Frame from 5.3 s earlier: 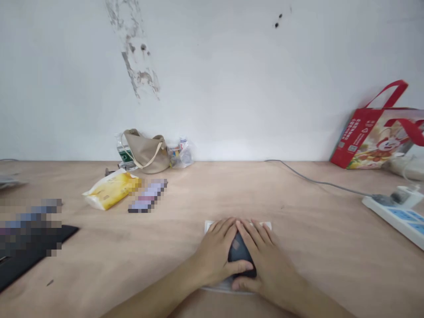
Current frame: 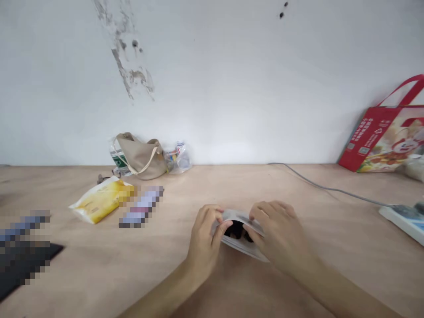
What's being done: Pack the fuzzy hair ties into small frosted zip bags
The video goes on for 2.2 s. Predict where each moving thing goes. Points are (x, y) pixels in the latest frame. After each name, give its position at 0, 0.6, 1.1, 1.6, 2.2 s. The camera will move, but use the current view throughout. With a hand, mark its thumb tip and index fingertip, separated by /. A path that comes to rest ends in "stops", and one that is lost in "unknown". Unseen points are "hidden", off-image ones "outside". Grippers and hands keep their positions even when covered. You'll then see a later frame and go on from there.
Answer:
frosted zip bag: (241, 233) (245, 239) (242, 229) (247, 229) (225, 182)
left hand: (225, 220)/(224, 227) (225, 256)/(211, 215) (222, 216)/(220, 229) (216, 224)/(217, 230) (214, 192)/(214, 194)
right hand: (249, 223)/(250, 220) (266, 215)/(265, 217) (263, 216)/(268, 233) (275, 227)/(270, 231) (252, 204)/(243, 203)

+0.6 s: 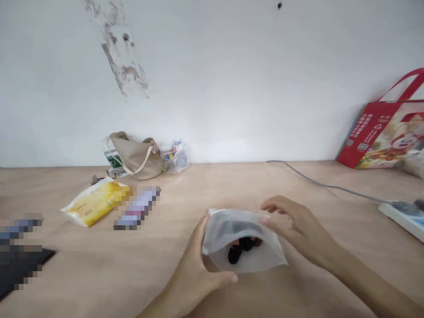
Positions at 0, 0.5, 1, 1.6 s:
frosted zip bag: (242, 240) (240, 230) (245, 230) (222, 181)
left hand: (223, 258)/(208, 215) (219, 217)/(218, 230) (213, 225)/(214, 231) (211, 192)/(211, 193)
right hand: (264, 215)/(263, 216) (262, 216)/(266, 232) (274, 227)/(268, 231) (250, 203)/(241, 202)

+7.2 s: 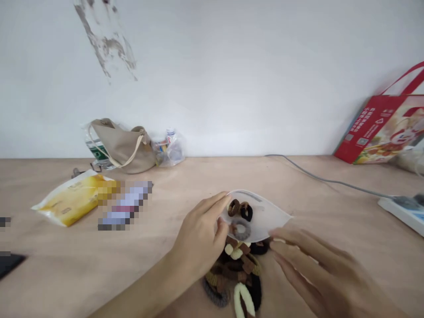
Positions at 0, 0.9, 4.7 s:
frosted zip bag: (253, 216) (253, 218) (257, 227)
cream fuzzy hair tie: (244, 300) (244, 300) (288, 291)
olive fuzzy hair tie: (251, 265) (251, 265) (245, 233)
right hand: (293, 269)/(273, 256) (277, 269)/(269, 278) (278, 299)/(256, 286)

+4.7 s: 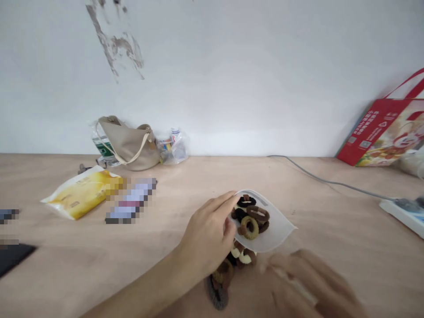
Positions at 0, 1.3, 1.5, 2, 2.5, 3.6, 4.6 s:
frosted zip bag: (261, 222) (248, 209) (249, 209) (245, 209) stops
cream fuzzy hair tie: (291, 281) (236, 198) (236, 198) (236, 200) (233, 198) (229, 197) (229, 197)
cream fuzzy hair tie: (241, 255) (251, 258) (239, 194) hidden hidden hidden hidden
black fuzzy hair tie: hidden (242, 254) (242, 254) (244, 191) hidden hidden hidden
olive fuzzy hair tie: (249, 228) (241, 215) stops
taupe fuzzy hair tie: hidden hidden hidden hidden (245, 261) (237, 198) (239, 198)
taupe fuzzy hair tie: hidden (226, 238) (226, 238) (226, 238) (226, 238) (225, 243) (246, 244)
left hand: (226, 215)/(243, 194) (222, 207)/(230, 185) (221, 207)/(230, 185) (221, 207)/(231, 185) (217, 205)/(227, 183) stops
right hand: (281, 288)/(260, 277) (264, 267)/(255, 275) (261, 244)/(251, 247) (266, 243)/(248, 240) (255, 268)/(249, 281) (232, 257)/(222, 255) (271, 276)/(251, 268)

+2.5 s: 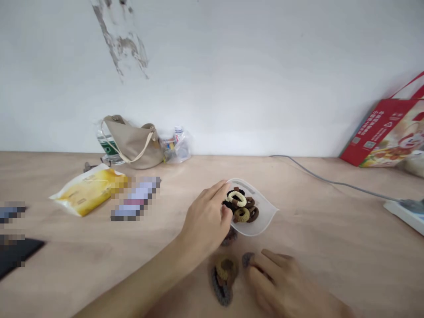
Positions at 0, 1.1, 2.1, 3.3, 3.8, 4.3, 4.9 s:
frosted zip bag: (249, 208) (247, 208) (249, 208) (249, 206) (247, 210) (258, 232) (274, 227)
dark gray fuzzy hair tie: (221, 288) (221, 288) (221, 288) (237, 225) hidden hidden hidden
taupe fuzzy hair tie: (249, 261) (241, 198) (243, 198) (243, 200) hidden hidden hidden
taupe fuzzy hair tie: (229, 237) (229, 242) (251, 243) (256, 213) hidden hidden hidden
left hand: (221, 205)/(231, 184) (219, 204)/(230, 184) (220, 205)/(230, 184) (219, 207)/(231, 184) (216, 196)/(230, 191) (219, 209)/(219, 193) (230, 223)/(227, 239)
right hand: (259, 268)/(253, 281) (235, 257)/(226, 254) (275, 275)/(255, 267) (244, 267)/(230, 256) (282, 212)/(275, 215) (302, 211)/(293, 205) (237, 221)/(229, 227)

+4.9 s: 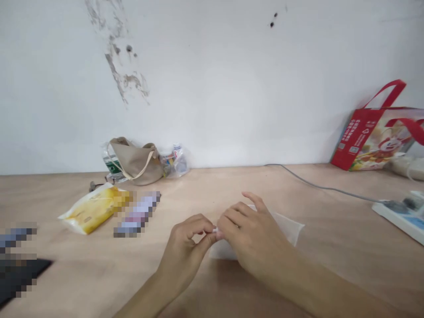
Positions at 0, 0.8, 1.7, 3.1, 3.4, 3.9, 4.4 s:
frosted zip bag: (258, 232) (238, 258) (239, 255) (237, 258) (227, 247) (219, 246) (234, 239)
left hand: (220, 231)/(218, 246) (249, 282)/(245, 233) (245, 272)/(235, 225) (252, 276)/(245, 233) (236, 259)/(229, 223) (254, 268)/(252, 274) (210, 262)/(210, 239)
right hand: (227, 228)/(220, 235) (233, 283)/(235, 233) (238, 263)/(244, 226) (249, 264)/(246, 226) (262, 235)/(255, 228) (255, 249)/(256, 243) (265, 242)/(263, 230)

